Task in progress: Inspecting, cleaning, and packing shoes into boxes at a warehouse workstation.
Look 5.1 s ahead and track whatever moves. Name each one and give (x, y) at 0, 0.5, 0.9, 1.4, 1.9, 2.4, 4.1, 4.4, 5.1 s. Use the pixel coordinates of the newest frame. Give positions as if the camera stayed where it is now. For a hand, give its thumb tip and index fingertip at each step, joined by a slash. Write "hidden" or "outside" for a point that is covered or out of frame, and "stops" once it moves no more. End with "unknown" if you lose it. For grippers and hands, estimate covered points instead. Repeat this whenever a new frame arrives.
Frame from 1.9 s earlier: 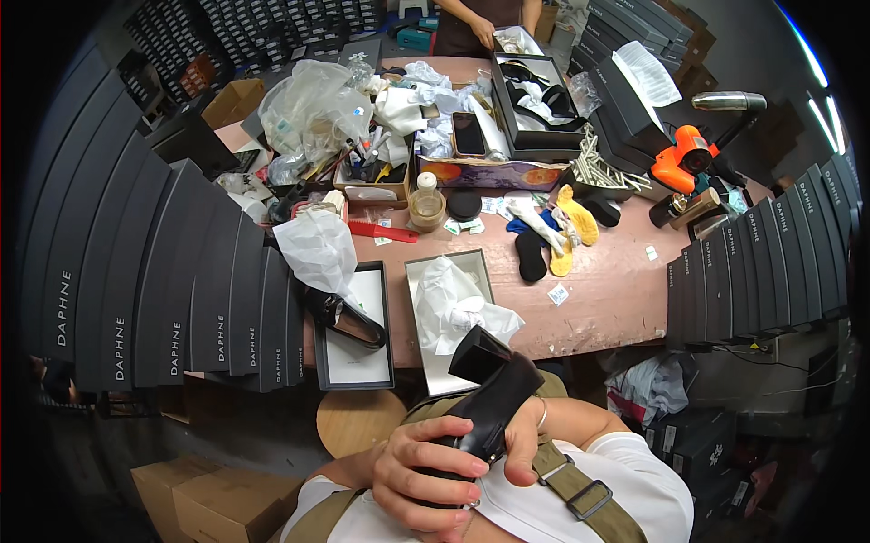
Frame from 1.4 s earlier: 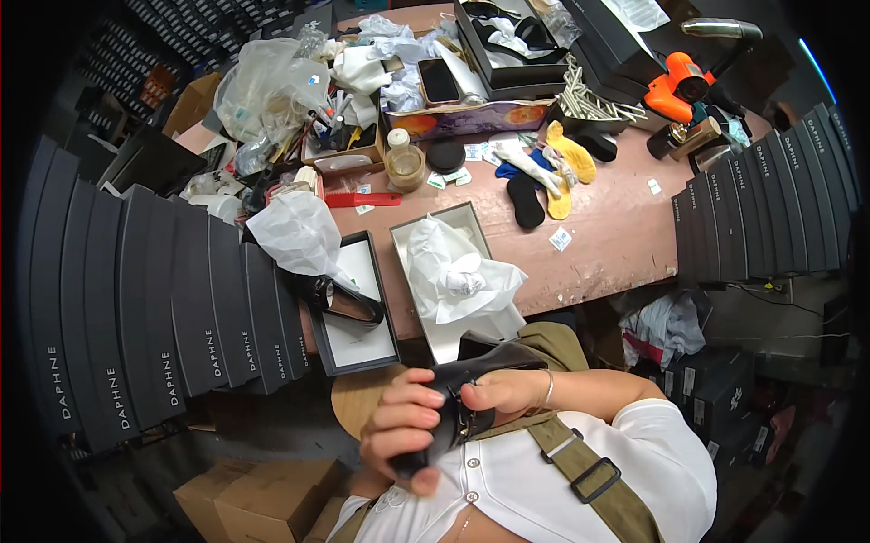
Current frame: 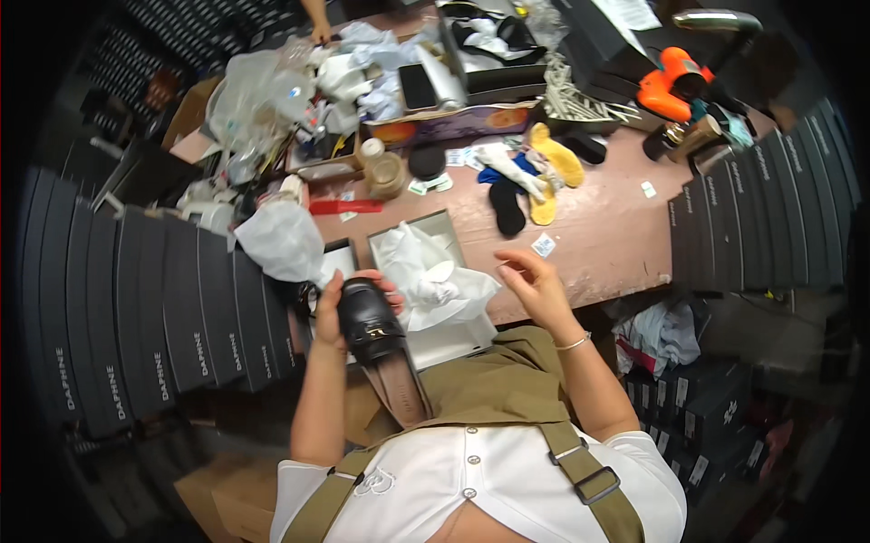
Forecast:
black heeled loafer: (381, 346) (386, 354) (406, 348) (391, 345) (400, 317) (401, 328) (413, 332) (426, 331) (369, 316)
crumpled paper stuffing ball: (438, 291) (438, 291) (438, 291) (432, 288) (409, 343) hidden hidden hidden hidden
small white shoe insert: (440, 273) (447, 262) (402, 355) (393, 344) hidden hidden hidden hidden hidden
left hand: (328, 271)/(370, 274) (344, 335)/(388, 326) (366, 323)/(400, 314) (365, 329)/(400, 324) (387, 324)/(408, 315) (393, 320)/(405, 308) (413, 333)/(408, 305) (429, 343)/(418, 308) (361, 294)/(397, 277)
right hand: (497, 279)/(490, 266) (460, 279)/(446, 268) (428, 370)/(412, 358) (430, 315)/(427, 293) (418, 355)/(415, 327) (413, 337)/(407, 327) (430, 329)/(411, 287) (438, 330)/(423, 277) (419, 378)/(406, 325)

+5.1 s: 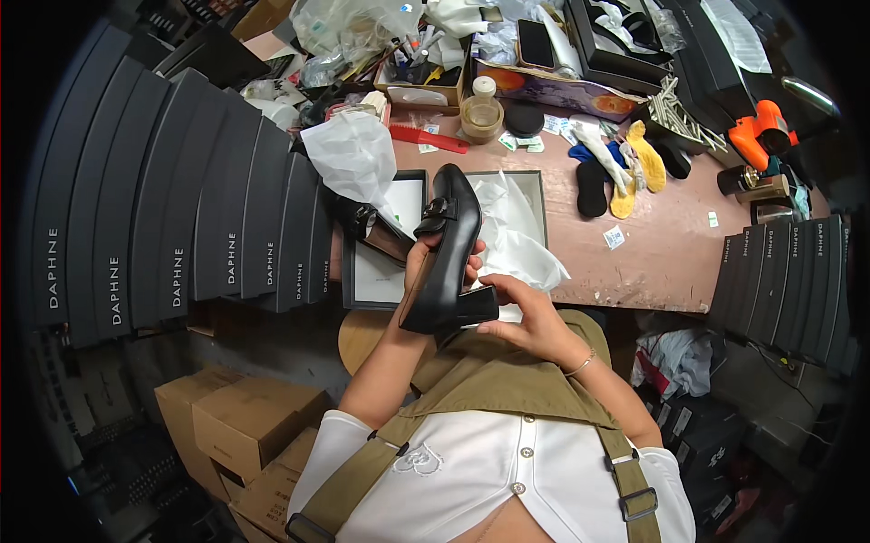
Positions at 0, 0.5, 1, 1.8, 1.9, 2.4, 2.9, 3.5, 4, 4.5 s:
black heeled loafer: (443, 258) (502, 245) (542, 173) (528, 173) (522, 188) (474, 244) (471, 238) (487, 258) (489, 271) (457, 270)
white cleaning cloth: (602, 156) (602, 156) (595, 138) (571, 231) (542, 235) (512, 273) (494, 270) (492, 266) (474, 274) (519, 265)
left hand: (438, 233)/(478, 225) (456, 266)/(482, 256) (509, 226)/(502, 215) (514, 214)/(502, 210) (509, 224)/(500, 217) (468, 251)/(469, 243) (461, 248)/(463, 239) (453, 243)/(478, 237) (441, 241)/(474, 239) (422, 254)/(494, 246)
right hand: (484, 338)/(484, 277) (519, 323)/(509, 273) (601, 159)/(604, 157) (578, 242)/(578, 223) (549, 263)/(549, 239) (522, 300)/(514, 271) (516, 289)/(500, 267) (518, 281)/(502, 256) (516, 286)/(496, 262) (542, 288)/(531, 258)

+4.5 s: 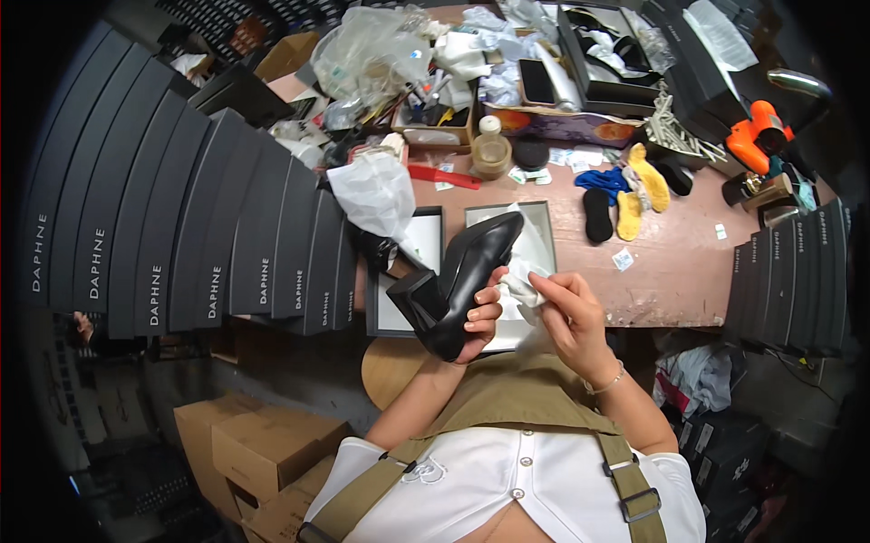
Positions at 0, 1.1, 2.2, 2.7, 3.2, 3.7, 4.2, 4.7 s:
black heeled loafer: (462, 282) (486, 275) (506, 282) stops
black heeled loafer: (386, 255) (386, 255) (401, 307) (425, 300) (434, 309) (432, 308) (417, 292) (446, 262)
white cleaning cloth: (523, 284) (465, 295) (524, 310) (478, 284) (526, 268) (517, 242) (461, 337) (591, 243)
left hand: (437, 279)/(501, 270) (455, 288)/(502, 286) (395, 292)/(405, 277) (428, 290)/(430, 274) (436, 280)/(450, 273) (446, 285)/(453, 281) (426, 278)/(434, 270) (458, 284)/(439, 269)
right hand: (546, 304)/(532, 276) (494, 316)/(473, 287) (539, 317)/(522, 302) (498, 316)/(475, 290) (538, 285)/(527, 252) (531, 264)/(516, 229) (497, 342)/(472, 316) (493, 332)/(488, 268)

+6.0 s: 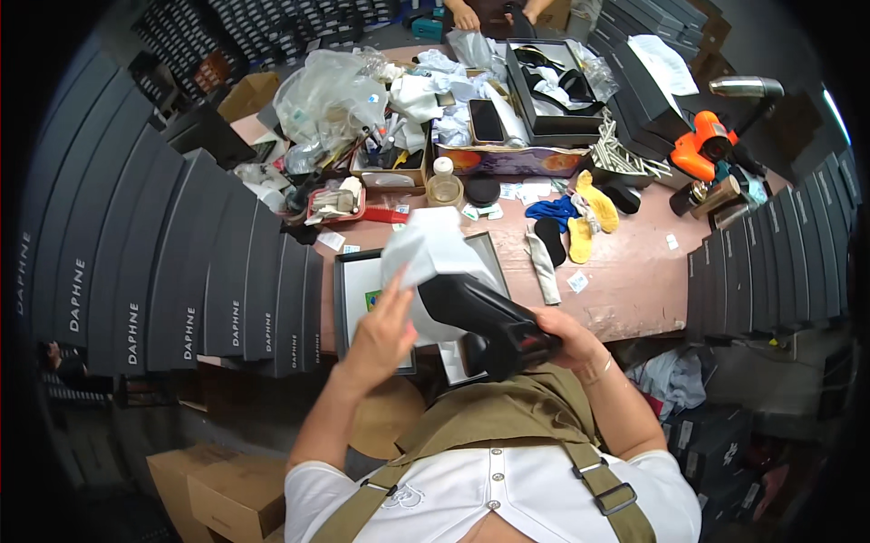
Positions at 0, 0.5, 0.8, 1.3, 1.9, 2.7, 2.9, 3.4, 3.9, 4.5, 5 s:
black heeled loafer: hidden hidden hidden hidden hidden (440, 308) (341, 286) (381, 304) (389, 303) (402, 315) (452, 292)
black heeled loafer: (487, 323) (481, 328) (474, 303) (480, 285) (477, 303) (606, 295) (494, 293) (457, 326) (459, 324) hidden hidden
white translucent shoe bag: hidden hidden hidden hidden hidden (500, 318) (376, 267) (411, 303) (417, 306) (426, 302) (414, 306)
white translucent shoe bag: (432, 261) (466, 297) (486, 320) (501, 297) (496, 277) (606, 264) (505, 274) (458, 323) (455, 322) (430, 345) (430, 345)
left hand: (404, 322)/(405, 289) (459, 370)/(476, 352) (498, 396)/(516, 382) (507, 422)/(515, 402) (468, 364)/(433, 324) (446, 315)/(408, 270) (357, 298)/(309, 251) (396, 332)/(366, 281) (404, 332)/(376, 281) (417, 319)/(370, 285) (382, 306)/(382, 293)
right hand: (541, 317)/(501, 320) (485, 309)/(468, 298) (479, 328)/(468, 312) (466, 319)/(461, 296) (520, 321)/(501, 300) (605, 306)/(575, 291) (508, 309)/(498, 292) (480, 318)/(500, 300) (475, 326)/(478, 301) (474, 332)/(469, 300) (470, 339)/(463, 310)

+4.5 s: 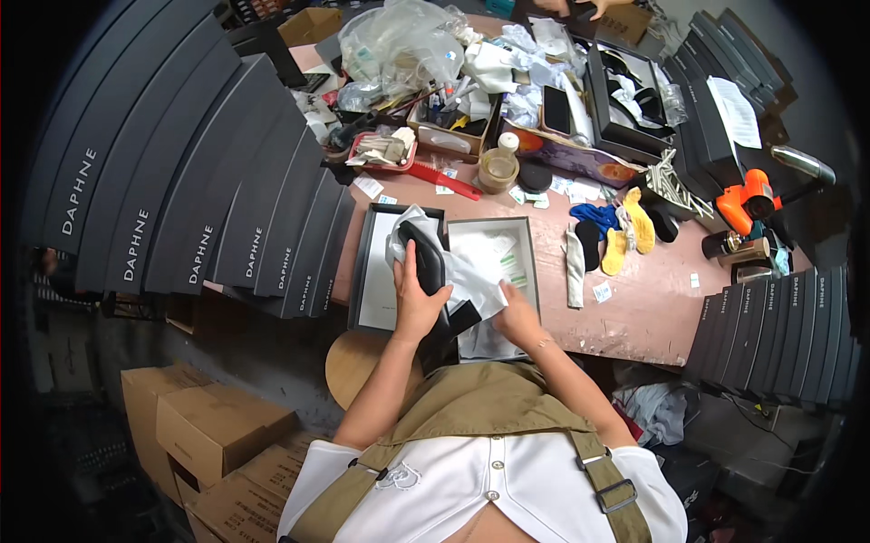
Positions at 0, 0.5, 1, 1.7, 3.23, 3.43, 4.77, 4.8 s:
black heeled loafer: (432, 278) (486, 268) (489, 265) (520, 303) (562, 307) (567, 270) (581, 301) (590, 299)
white translucent shoe bag: (459, 271) (446, 272) (440, 265) (461, 204) (532, 252) (572, 257) (582, 297) (590, 296)
left hand: (448, 287)/(409, 239) (414, 264)/(415, 250) (416, 244)/(414, 235) (444, 209)/(436, 207) (546, 296)/(555, 285) (577, 342)/(596, 334) (561, 277)/(558, 240) (567, 274)/(563, 239)
right hand: (495, 313)/(499, 281) (492, 320)/(493, 289) (496, 317)/(498, 286) (582, 337)/(554, 332) (592, 315)/(570, 295) (558, 313)/(562, 290) (564, 334)/(578, 303) (571, 330)/(586, 302)

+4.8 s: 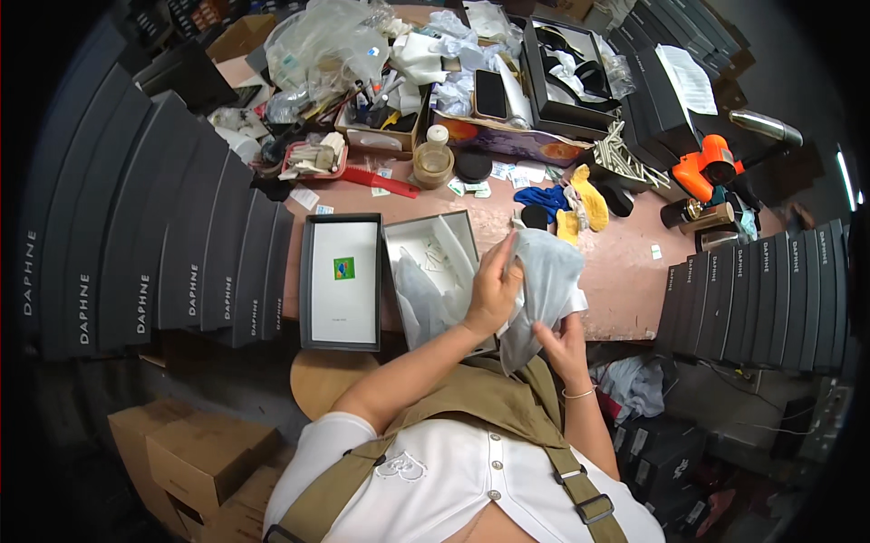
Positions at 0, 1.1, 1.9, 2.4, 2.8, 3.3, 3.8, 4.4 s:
black heeled loafer: (538, 292) (452, 277) hidden hidden hidden hidden hidden hidden
gray shoebox base: (435, 278) (435, 278) (442, 298) (603, 303) (657, 325) stops
gray DAPHNE shoebox lid: (343, 281) (343, 281) (440, 287) (609, 300) (666, 324) stops
white translucent shoe bag: (538, 289) (449, 276) hidden hidden hidden hidden hidden hidden
left hand: (510, 269)/(504, 232) (393, 285)/(373, 270) (403, 300)/(403, 293) (539, 330)/(533, 304) (522, 356)/(517, 337) (377, 387)/(365, 370) (307, 414)/(293, 349) (368, 301)/(373, 295)
right hand: (521, 327)/(536, 295) (450, 285)/(449, 257) (467, 278)/(476, 274) (617, 317)/(615, 296) (669, 250)/(671, 227) unknown

